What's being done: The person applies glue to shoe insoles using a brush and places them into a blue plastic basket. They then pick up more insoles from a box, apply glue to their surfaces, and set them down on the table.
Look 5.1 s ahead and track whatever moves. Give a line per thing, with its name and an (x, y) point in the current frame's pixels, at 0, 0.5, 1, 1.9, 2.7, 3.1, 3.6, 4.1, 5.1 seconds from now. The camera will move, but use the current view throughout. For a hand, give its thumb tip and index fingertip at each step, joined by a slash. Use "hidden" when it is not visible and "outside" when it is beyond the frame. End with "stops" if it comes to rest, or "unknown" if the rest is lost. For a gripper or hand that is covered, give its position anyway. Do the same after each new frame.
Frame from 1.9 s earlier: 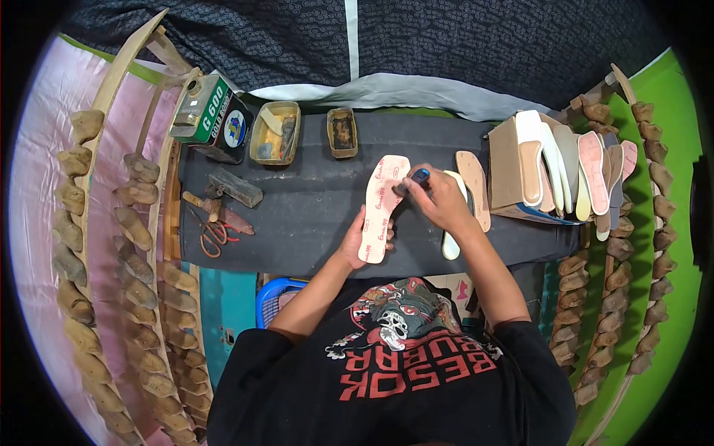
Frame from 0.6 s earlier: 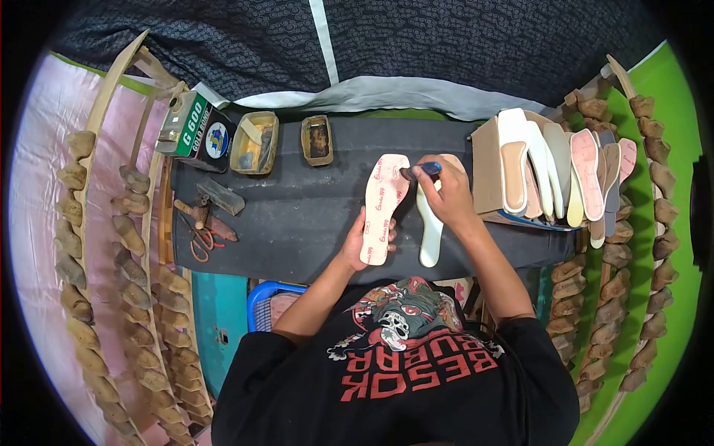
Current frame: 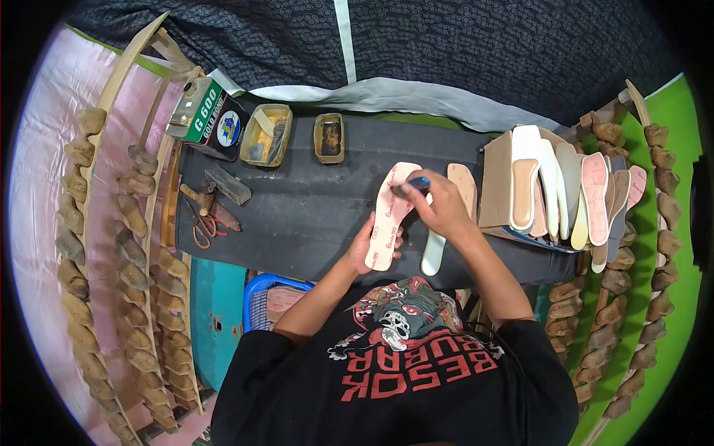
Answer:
pale pink insole with red print: (389, 215) (392, 219) (394, 217) (304, 221) (307, 212) (325, 210) (337, 213) (342, 211) (374, 208)
blue-handled glue brush: (413, 185) (414, 181) (416, 178) (325, 134) (335, 130) (333, 166) (350, 172) (342, 212) (382, 202)
left hand: (371, 211)/(399, 218) (375, 214)/(402, 224) (375, 213)/(402, 222) (288, 224)/(311, 220) (291, 215)/(316, 212) (307, 213)/(334, 212) (320, 214)/(347, 216) (323, 212)/(351, 216) (355, 209)/(380, 216)
right hand: (407, 190)/(412, 185) (409, 185)/(414, 176) (411, 182)/(414, 176) (321, 139)/(327, 131) (334, 134)/(337, 124) (332, 170)/(336, 164) (347, 176)/(352, 171) (342, 219)/(342, 206) (380, 209)/(381, 197)

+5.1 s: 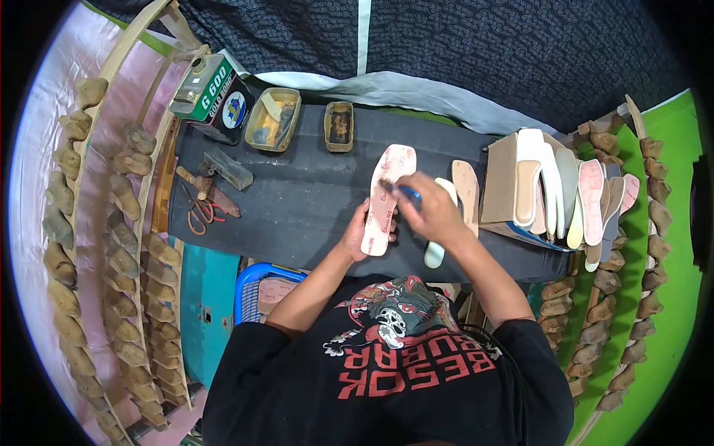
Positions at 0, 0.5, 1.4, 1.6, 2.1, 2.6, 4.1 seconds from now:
pale pink insole with red print: (385, 198) (387, 204) (394, 202) (400, 205) (402, 205) (401, 205) (393, 202)
blue-handled glue brush: (402, 191) (409, 169) (419, 168) (437, 158) (440, 156) (438, 156) (414, 177)
left hand: (366, 198)/(390, 206) (370, 203)/(395, 213) (375, 201)/(398, 210) (382, 203)/(405, 213) (382, 203)/(406, 213) (381, 203)/(407, 214) (374, 201)/(400, 208)
right hand: (399, 197)/(401, 185) (406, 174)/(408, 164) (415, 173)/(418, 165) (432, 162)/(437, 154) (437, 160)/(441, 152) (435, 160)/(440, 151) (410, 185)/(413, 174)

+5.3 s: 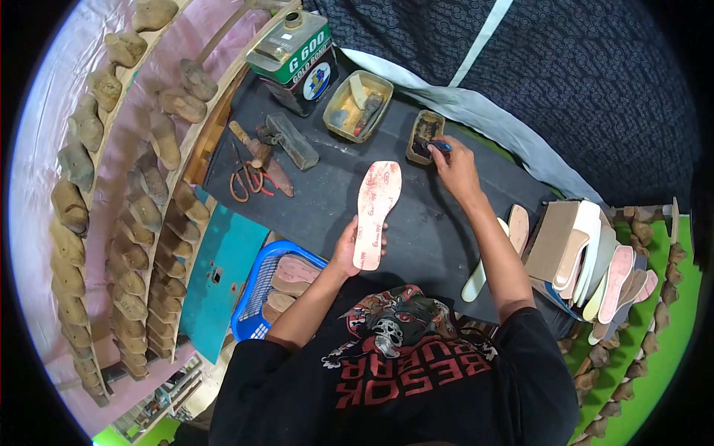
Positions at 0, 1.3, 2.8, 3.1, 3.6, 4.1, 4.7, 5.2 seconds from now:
pale pink insole with red print: (375, 214) (457, 217) (477, 221) (482, 229) (486, 231) (483, 223) (480, 221) (471, 218)
blue-handled glue brush: (435, 144) (490, 244) (486, 273) (503, 258) (514, 249) (499, 257) (503, 251) (493, 248)
left hand: (355, 216)/(381, 217) (434, 220)/(455, 224) (461, 222)/(481, 226) (461, 228)/(480, 234) (466, 228)/(484, 239) (462, 221)/(483, 229) (459, 220)/(480, 227) (451, 218)/(472, 223)
right hand: (433, 147)/(437, 140) (485, 254)/(489, 241) (484, 283)/(488, 267) (499, 267)/(506, 254) (509, 259)/(516, 246) (496, 267)/(502, 254) (500, 260)/(506, 247) (490, 258)/(494, 245)

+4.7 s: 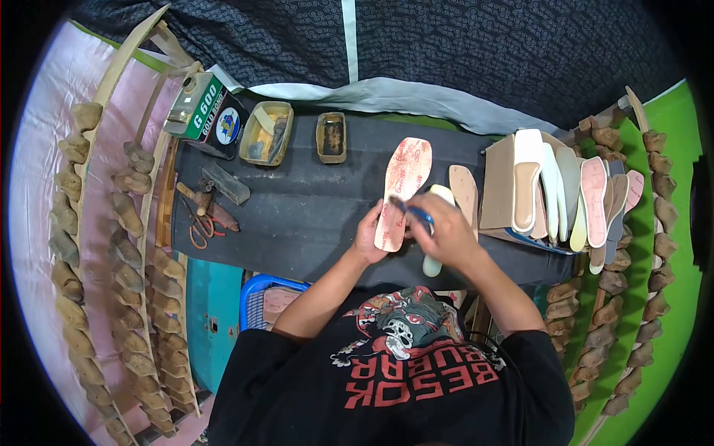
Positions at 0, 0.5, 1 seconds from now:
blue-handled glue brush: (413, 211) (400, 212) (385, 238)
right hand: (414, 220)/(414, 205) (401, 222)/(400, 208) (389, 245)/(384, 229)

